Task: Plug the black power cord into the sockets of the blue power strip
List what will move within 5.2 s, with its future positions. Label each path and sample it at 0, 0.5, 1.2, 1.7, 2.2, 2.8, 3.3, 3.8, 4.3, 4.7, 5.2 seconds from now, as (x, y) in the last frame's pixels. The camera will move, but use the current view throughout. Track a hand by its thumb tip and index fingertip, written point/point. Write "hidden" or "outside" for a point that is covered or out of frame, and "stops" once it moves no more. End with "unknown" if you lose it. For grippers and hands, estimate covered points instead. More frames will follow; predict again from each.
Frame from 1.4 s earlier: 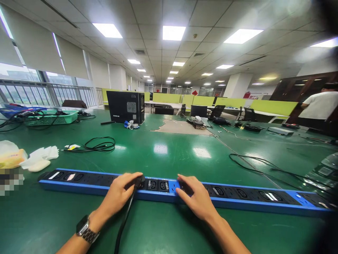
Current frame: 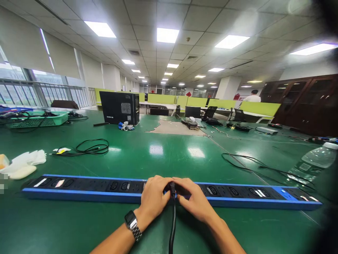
black power cord with plug: (173, 188) (129, 186) (171, 180) (170, 187) (132, 175) (136, 187) (136, 187) (167, 179) (176, 183) (172, 186) (171, 186)
left hand: (170, 188)/(174, 179) (133, 189)/(133, 179) (137, 196)/(132, 169) (146, 196)/(146, 177) (132, 179)/(136, 170) (132, 187)/(138, 179) (131, 191)/(139, 181) (133, 197)/(136, 173) (134, 196)/(137, 176) (135, 195)/(138, 177) (169, 197)/(174, 179)
right hand: (178, 195)/(170, 181) (170, 194)/(164, 184) (168, 183)/(168, 175) (170, 192)/(167, 180) (174, 198)/(169, 177) (152, 193)/(148, 183) (140, 195)/(136, 178) (170, 183)/(166, 173) (179, 187)/(174, 177) (177, 189)/(171, 178) (176, 195)/(168, 179)

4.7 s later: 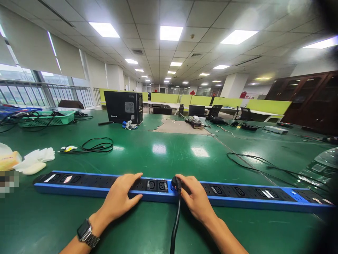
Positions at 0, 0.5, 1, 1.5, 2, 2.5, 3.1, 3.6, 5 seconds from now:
black power cord with plug: (176, 184) (175, 185) (141, 170) (138, 182) (139, 182) (179, 183) (177, 187) (137, 183) (176, 187)
left hand: (140, 192)/(143, 174) (173, 195)/(178, 178) (146, 174)/(145, 164) (141, 185)/(142, 176) (137, 193)/(139, 168) (141, 192)/(141, 168) (174, 188)/(180, 178) (140, 184)/(141, 177) (171, 192)/(176, 180)
right hand: (181, 188)/(176, 177) (180, 193)/(173, 178) (181, 191)/(175, 179) (161, 192)/(158, 183) (142, 186)/(137, 173) (179, 186)/(175, 178) (179, 197)/(177, 174) (175, 193)/(175, 176) (174, 197)/(175, 170)

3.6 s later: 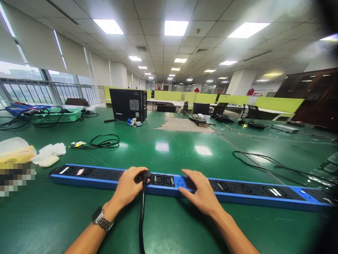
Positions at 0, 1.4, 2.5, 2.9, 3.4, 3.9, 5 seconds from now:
black power cord with plug: (145, 177) (182, 182) (147, 178) (184, 173) (181, 181) (181, 181) (151, 178)
left hand: (148, 178)/(148, 171) (178, 187)/(183, 175) (143, 182)/(149, 171) (143, 181)/(147, 172) (147, 180)/(150, 173) (178, 186)/(184, 175) (148, 180)/(152, 172)
right hand: (181, 187)/(182, 171) (181, 191)/(181, 166) (149, 183)/(146, 169) (184, 177)/(181, 167) (183, 185)/(179, 175) (181, 189)/(181, 170) (178, 183)/(180, 178)

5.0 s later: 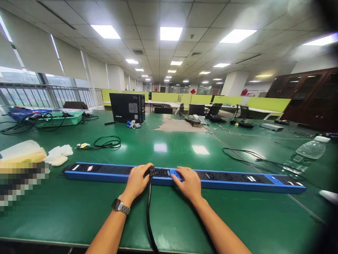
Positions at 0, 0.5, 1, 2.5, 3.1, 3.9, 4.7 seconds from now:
black power cord with plug: (152, 171) (148, 171) (153, 169) (149, 171) (179, 171) (147, 165) (164, 164)
left hand: (149, 173)/(153, 166) (146, 172)/(151, 166) (147, 178)/(148, 159) (151, 177)/(152, 164) (153, 180)/(148, 156) (149, 168)/(151, 161) (150, 182)/(148, 159)
right hand: (174, 174)/(176, 171) (174, 174)/(174, 170) (156, 170)/(151, 162) (157, 177)/(157, 165) (179, 173)/(178, 167) (176, 180)/(179, 164) (162, 169)/(162, 162)

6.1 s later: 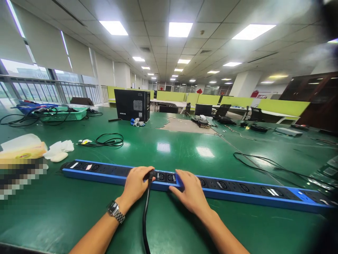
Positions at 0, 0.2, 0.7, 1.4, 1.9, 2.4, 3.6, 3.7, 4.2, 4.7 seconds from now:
black power cord with plug: (152, 175) (150, 173) (182, 176) (151, 168) (149, 174) (183, 176) (149, 174) (150, 175) (149, 175) (173, 168)
left hand: (153, 177)/(154, 168) (151, 186)/(152, 160) (164, 183)/(164, 167) (155, 171)/(156, 164) (149, 177)/(153, 169) (151, 184)/(151, 162) (150, 176)/(154, 168) (149, 176)/(154, 170) (147, 181)/(151, 161) (149, 184)/(151, 160)
right hand: (172, 186)/(174, 171) (153, 179)/(151, 168) (183, 180)/(180, 173) (182, 189)/(183, 171) (152, 184)/(154, 165) (181, 179)/(179, 170) (174, 182)/(174, 171) (165, 182)/(166, 167) (150, 183)/(146, 169) (175, 173)/(170, 162)

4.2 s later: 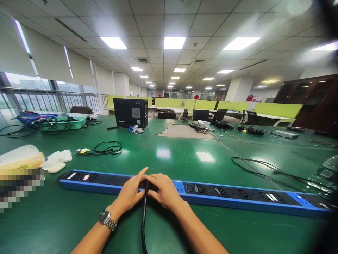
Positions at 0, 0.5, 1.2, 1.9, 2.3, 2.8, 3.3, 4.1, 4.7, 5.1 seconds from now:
black power cord with plug: (146, 183) (169, 176) (179, 186) (141, 181) (147, 183) (180, 184) (174, 179) (147, 182) (186, 178) (180, 185)
left hand: (145, 190)/(148, 169) (146, 193)/(148, 167) (159, 192)/(161, 176) (145, 181)/(145, 174) (150, 197)/(149, 168) (154, 195)/(153, 172) (170, 181)/(175, 173) (146, 186)/(151, 173) (147, 194)/(148, 167) (150, 189)/(150, 170)
right hand: (147, 192)/(143, 177) (171, 180)/(167, 170) (180, 192)/(176, 177) (175, 192)/(179, 176) (150, 188)/(148, 176) (184, 188)/(179, 180) (180, 197)/(180, 176) (152, 191)/(153, 175) (185, 182)/(182, 174) (183, 188)/(178, 179)

